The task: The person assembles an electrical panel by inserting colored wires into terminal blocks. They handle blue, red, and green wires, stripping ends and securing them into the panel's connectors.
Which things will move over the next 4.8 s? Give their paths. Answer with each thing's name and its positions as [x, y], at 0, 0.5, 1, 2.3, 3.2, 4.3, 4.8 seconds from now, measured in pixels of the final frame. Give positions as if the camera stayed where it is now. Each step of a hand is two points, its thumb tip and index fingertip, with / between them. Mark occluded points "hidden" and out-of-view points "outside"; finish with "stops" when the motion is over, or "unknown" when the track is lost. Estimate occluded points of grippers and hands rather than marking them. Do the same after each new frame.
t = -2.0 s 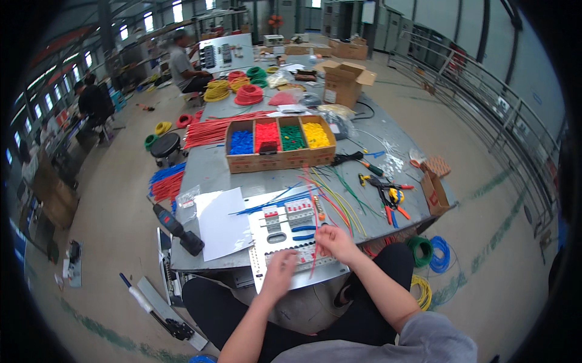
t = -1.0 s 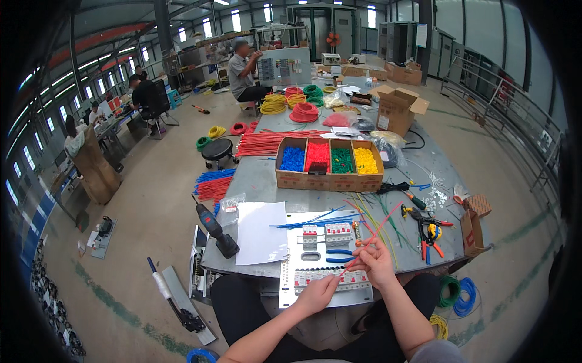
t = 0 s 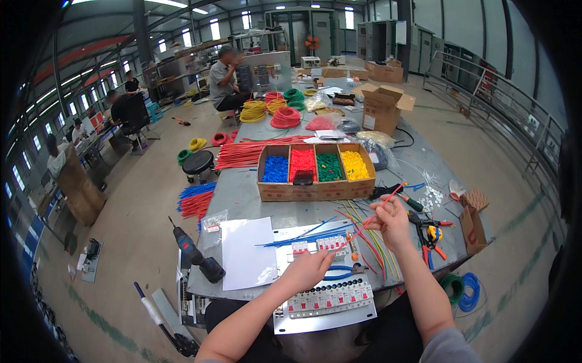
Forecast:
red wire piece: [367, 221] [372, 224] [378, 240] [380, 230] [383, 235] [377, 221] [370, 236]
left hand: [333, 255]/[326, 265] [339, 252]/[332, 263] [344, 268]/[335, 279] [342, 266]/[329, 278] [346, 262]/[334, 276] [340, 256]/[339, 271] [328, 267]/[319, 281]
right hand: [380, 207]/[382, 198] [411, 188]/[399, 193] [422, 194]/[412, 207] [392, 208]/[390, 200] [423, 194]/[414, 194] [349, 245]/[353, 237] [388, 218]/[388, 216]

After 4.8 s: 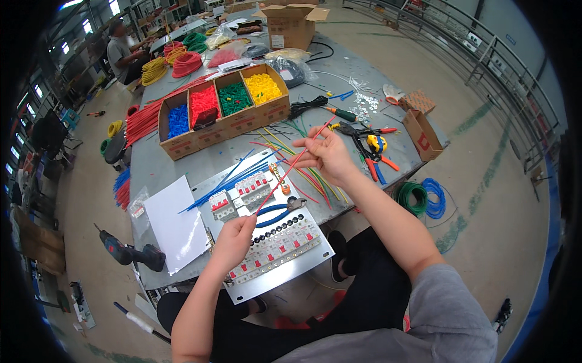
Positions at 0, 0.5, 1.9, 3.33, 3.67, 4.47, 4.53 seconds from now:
red wire piece: [293, 166] [289, 177] [268, 212] [240, 217] stops
red wire piece: [295, 167] [295, 167] [295, 167] [324, 163] [301, 203] [299, 188] [301, 187]
left hand: [254, 217]/[252, 236] [252, 231]/[248, 251] [230, 229]/[230, 226] [262, 234]/[254, 217] [285, 231]/[284, 238] [282, 230]/[284, 247] [283, 229]/[284, 247]
right hand: [309, 138]/[308, 135] [295, 159]/[291, 158] [309, 172]/[297, 195] [361, 143]/[364, 144] [334, 168]/[328, 170] [308, 164]/[306, 160] [308, 164]/[307, 160]

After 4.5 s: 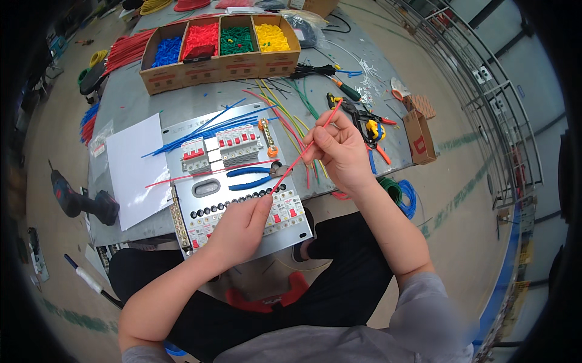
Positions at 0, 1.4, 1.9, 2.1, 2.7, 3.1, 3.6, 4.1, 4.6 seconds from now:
red wire piece: [304, 154] [305, 151] [302, 197] [298, 204] [297, 213] [296, 214] [299, 215] [300, 215] [294, 185]
left hand: [269, 200]/[264, 221] [261, 199]/[257, 226] [266, 230]/[255, 236] [264, 230]/[252, 236] [263, 234]/[250, 238] [267, 235]/[252, 239] [262, 237]/[250, 239] [260, 236]/[248, 239] [250, 226]/[242, 232]
right hand: [320, 129]/[318, 124] [313, 134]/[310, 135] [352, 327]/[325, 312] [360, 349]/[333, 329] [345, 337]/[343, 323] [404, 296]/[397, 290] [347, 317]/[308, 331] [307, 329]/[304, 327] [272, 284]/[266, 274]

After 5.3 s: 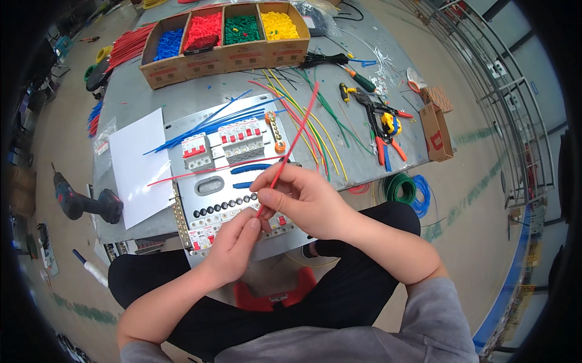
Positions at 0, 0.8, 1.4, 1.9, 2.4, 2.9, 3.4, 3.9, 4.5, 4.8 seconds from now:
red wire piece: [289, 152] [283, 159] [288, 159] [278, 166] [261, 165] [251, 158] [247, 158] [245, 158] [248, 156] [204, 172]
left hand: [256, 222]/[262, 236] [249, 209]/[249, 231] [254, 204]/[249, 223] [246, 211]/[244, 226] [234, 211]/[230, 227] [224, 211]/[221, 226] [223, 210]/[215, 225] [222, 208]/[214, 221] [223, 206]/[214, 218] [195, 190]/[191, 192]
right hand: [265, 191]/[256, 187] [304, 130]/[295, 117] [319, 118]/[312, 115] [322, 111]/[302, 124] [311, 103]/[287, 118] [273, 126]/[267, 124] [256, 144]/[256, 138] [229, 180]/[233, 166] [247, 156]/[241, 158] [332, 97]/[328, 93]

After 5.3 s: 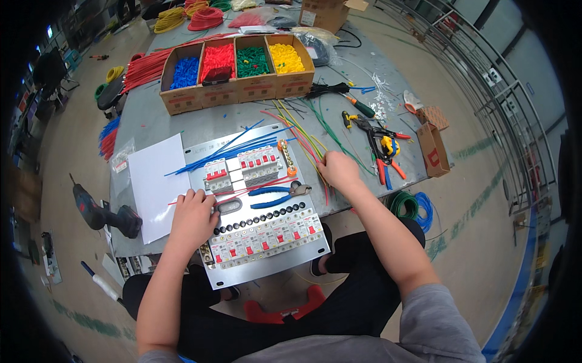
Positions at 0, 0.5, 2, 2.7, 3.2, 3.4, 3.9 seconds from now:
red wire piece: [310, 152] [309, 153] [281, 149] [283, 162] [284, 163] stops
left hand: [213, 213]/[212, 204] [220, 202]/[217, 198] [254, 205]/[251, 232] [259, 209]/[253, 236] [254, 208]/[248, 237] [253, 207]/[246, 234] [251, 207]/[239, 232]
right hand: [322, 166]/[328, 166] [320, 153]/[327, 156] [270, 151]/[273, 143] [293, 132]/[292, 124] [317, 113]/[300, 122] [323, 115]/[305, 126] [299, 132]/[290, 133]

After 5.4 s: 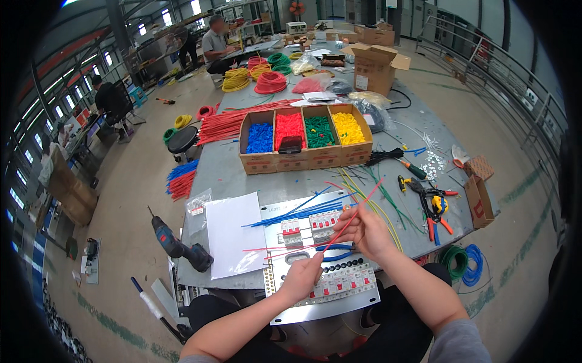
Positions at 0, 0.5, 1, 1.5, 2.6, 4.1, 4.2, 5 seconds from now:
right hand: [361, 203]/[343, 217] [372, 198]/[358, 201] [384, 187]/[360, 200] [373, 192]/[355, 204] [349, 211]/[342, 217] [342, 219]/[335, 224] [342, 219]/[336, 220] [347, 213]/[341, 207]

